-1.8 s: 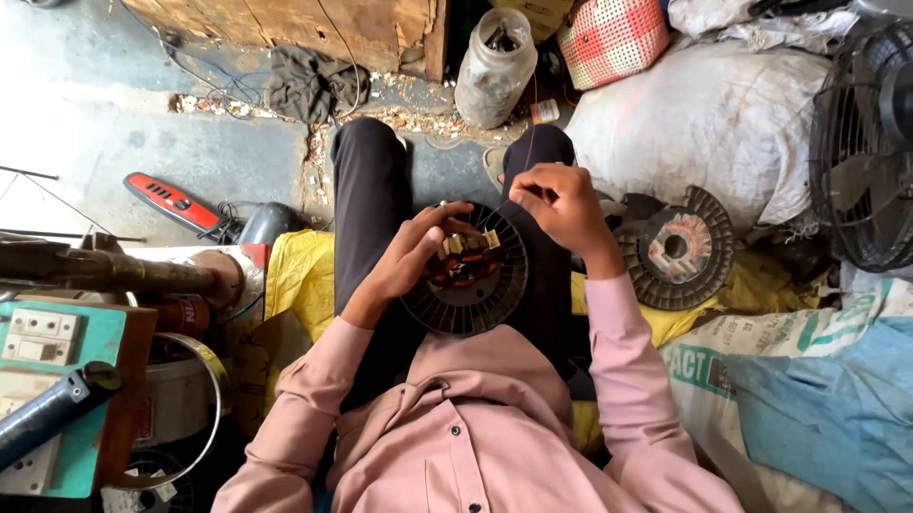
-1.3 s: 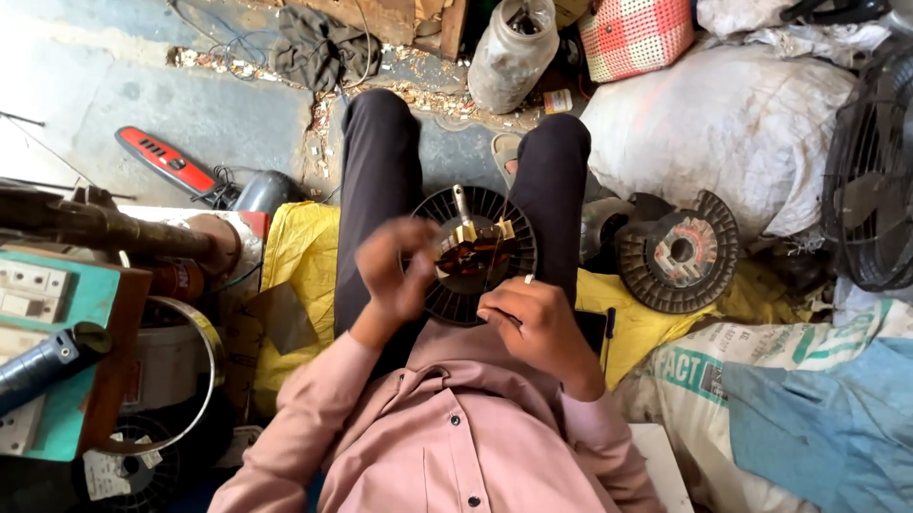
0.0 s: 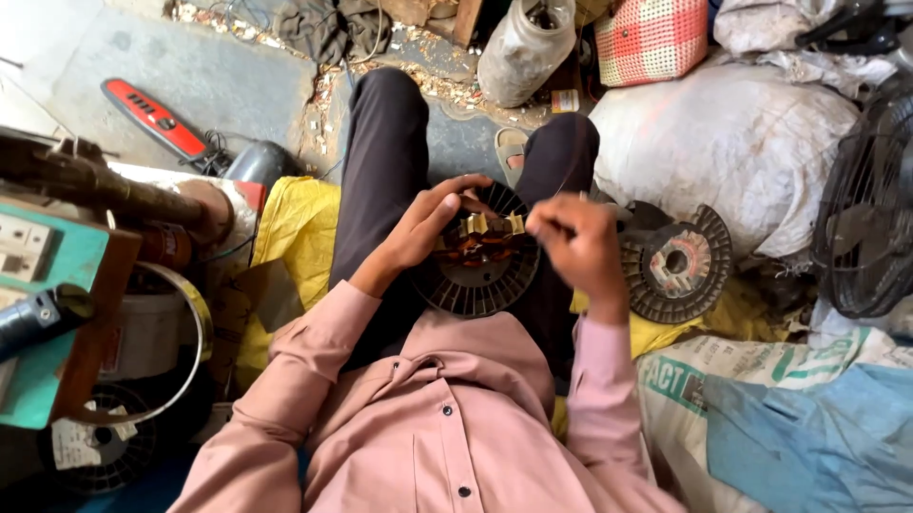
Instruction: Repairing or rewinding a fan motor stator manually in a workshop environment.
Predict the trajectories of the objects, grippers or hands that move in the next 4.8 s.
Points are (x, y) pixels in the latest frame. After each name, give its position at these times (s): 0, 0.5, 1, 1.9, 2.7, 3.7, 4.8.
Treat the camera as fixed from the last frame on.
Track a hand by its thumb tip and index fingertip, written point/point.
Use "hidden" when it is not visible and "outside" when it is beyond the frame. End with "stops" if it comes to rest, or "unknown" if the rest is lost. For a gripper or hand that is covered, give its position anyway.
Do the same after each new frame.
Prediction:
thin copper wire: (568, 174) (483, 265) (500, 275) (512, 263) (520, 263) (510, 265) hidden
left hand: (457, 196)/(487, 179) (423, 194)/(447, 190) (464, 271)/(450, 225) (464, 273)/(452, 213) (465, 266)/(448, 220) (457, 260)/(445, 206) (473, 248)/(458, 202)
right hand: (525, 219)/(534, 221) (478, 279)/(484, 276) (499, 289)/(498, 283) (496, 295)/(493, 289) (495, 292)/(494, 287) (488, 290)/(492, 285) (485, 288)/(490, 281)

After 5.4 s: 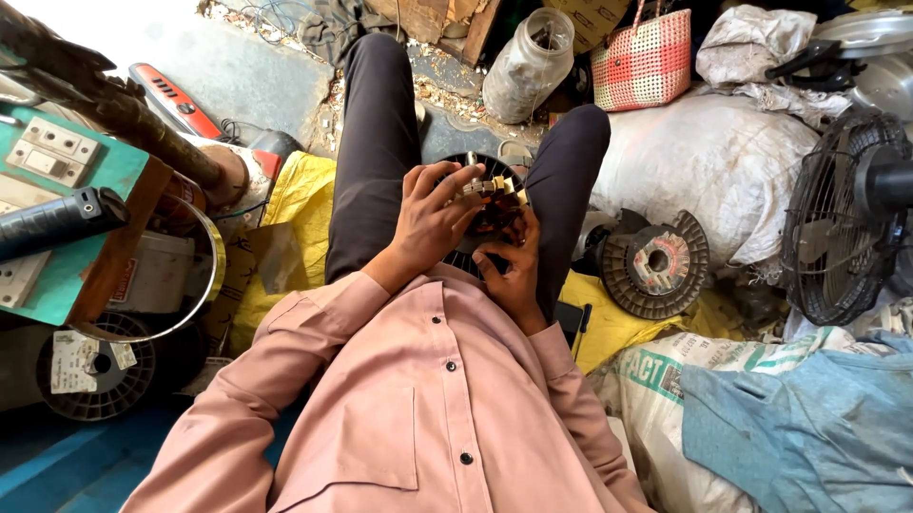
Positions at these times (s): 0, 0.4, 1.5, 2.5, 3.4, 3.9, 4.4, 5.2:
fan motor stator with shaft: (491, 207) (479, 202) (514, 295) (502, 285) (474, 201) (483, 202) stops
thin copper wire: hidden hidden hidden hidden (508, 224) (510, 226) (528, 180) (485, 175)
left hand: (476, 209)/(477, 201) (468, 217)/(447, 169) (476, 335)/(467, 319) (473, 313)/(461, 277) (466, 217)/(442, 180) (471, 216)/(465, 169) (480, 245)/(493, 226) (479, 227)/(472, 222)
right hand: (474, 255)/(478, 253) (473, 255)/(476, 253) (538, 315)/(548, 251) (466, 320)/(494, 269) (495, 248)/(494, 247) (484, 257)/(483, 258) (495, 251)/(496, 251) (481, 167)/(486, 162)

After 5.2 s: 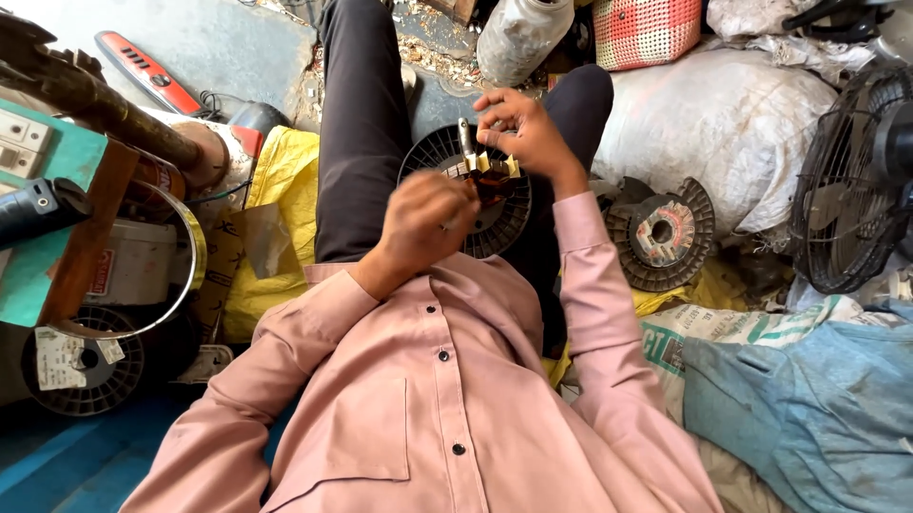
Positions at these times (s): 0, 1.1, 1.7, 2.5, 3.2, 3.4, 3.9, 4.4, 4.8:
fan motor stator with shaft: (479, 175) (474, 183) (472, 173) (466, 193) (477, 188) (484, 186) (477, 188) (486, 187) (489, 184)
thin copper wire: (481, 147) (515, 128) (507, 165) hidden hidden (509, 116) (516, 134) (524, 155) (531, 175)
left hand: (475, 204)/(468, 200) (464, 186)/(453, 154) (453, 130)/(471, 130) (462, 235)/(462, 231) (439, 203)/(456, 199) (443, 200)/(453, 185) (462, 146)/(482, 130) (456, 152)/(471, 154) (444, 156)/(460, 156)
right hand: (476, 138)/(482, 132) (522, 112)/(529, 116) (516, 153)/(519, 161) (471, 167)/(478, 153) (487, 149)/(489, 153) (494, 138)/(499, 141) (515, 156)/(523, 154) (491, 248)/(492, 234) (495, 246)/(506, 223)

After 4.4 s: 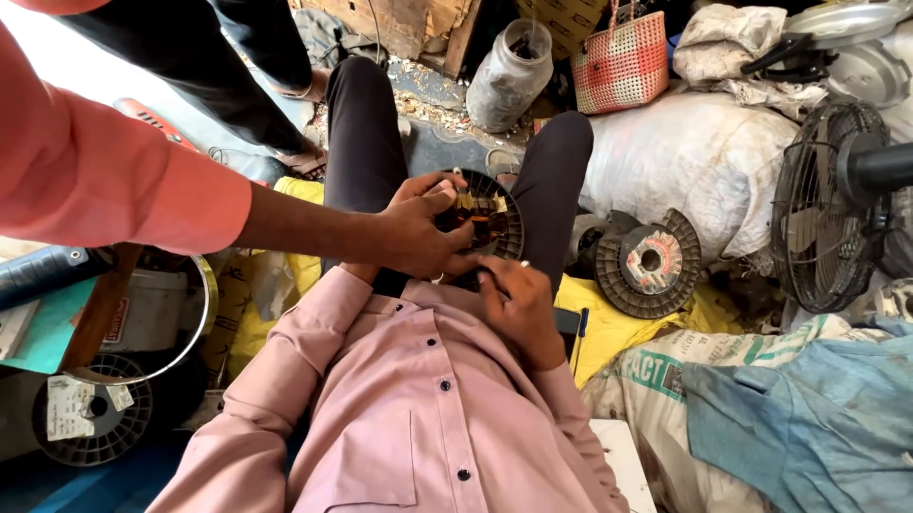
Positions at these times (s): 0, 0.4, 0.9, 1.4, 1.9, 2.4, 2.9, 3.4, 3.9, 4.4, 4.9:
fan motor stator with shaft: (476, 218) (479, 216) (470, 220) (463, 217) (464, 218) (455, 218) (460, 205) (453, 201) (449, 195) (446, 188) (440, 183)
thin copper wire: (509, 188) (516, 205) (525, 195) (520, 209) (468, 182) (480, 162) (513, 163) (488, 143) (464, 184) (479, 203) (510, 136)
left hand: (448, 187)/(462, 188) (437, 192)/(452, 191) (428, 194)/(437, 191) (455, 287)/(461, 280) (449, 284)/(473, 238) (432, 188)/(454, 162) (437, 173)/(459, 177) (439, 272)/(449, 264) (422, 224)/(430, 215) (425, 161)/(456, 163) (439, 267)/(444, 256)
right hand: (483, 273)/(482, 259) (486, 272)/(496, 249) (486, 272)/(491, 268) (485, 268)/(487, 265) (466, 170)/(469, 162) (486, 159)/(491, 152) (473, 239)/(478, 231) (471, 205)/(466, 201) (468, 167)/(472, 160) (487, 209)/(490, 203) (472, 214)/(476, 210)

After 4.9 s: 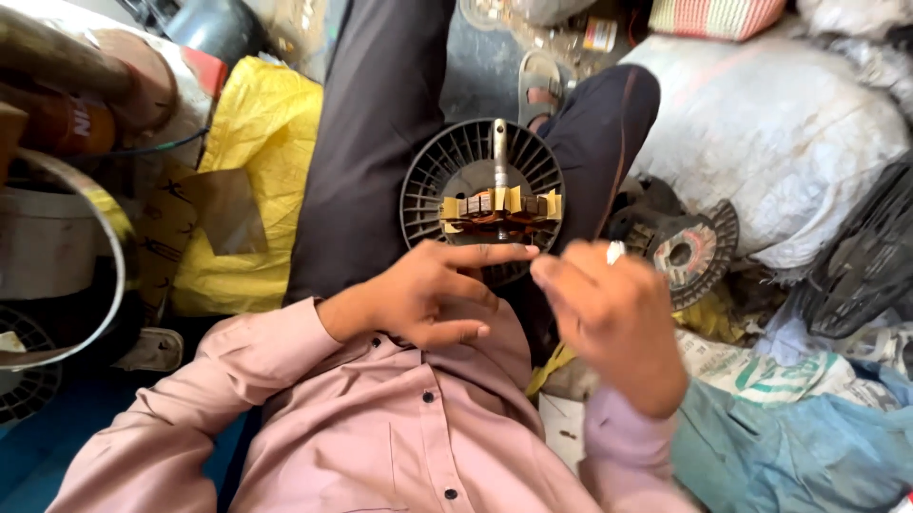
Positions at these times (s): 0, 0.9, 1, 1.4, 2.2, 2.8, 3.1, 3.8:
fan motor stator with shaft: (501, 212) (498, 216) (502, 216) (499, 215) (506, 226) (517, 220) (526, 221) (511, 232)
thin copper wire: (618, 178) (608, 129) (626, 169) (587, 178) (529, 160) (651, 175) (540, 258) (602, 225)
left hand: (480, 330)/(486, 309) (488, 191)/(519, 165) (485, 183)/(515, 164) (457, 241)/(465, 224) (460, 269)/(478, 269) (515, 175)/(537, 149) (536, 215)/(530, 170) (460, 201)/(460, 181)
right hand: (536, 271)/(543, 267) (561, 187)/(570, 184) (562, 221)/(570, 220) (504, 287)/(511, 275) (527, 170)/(536, 158) (579, 232)/(589, 223) (524, 299)/(533, 279) (534, 317)/(536, 308)

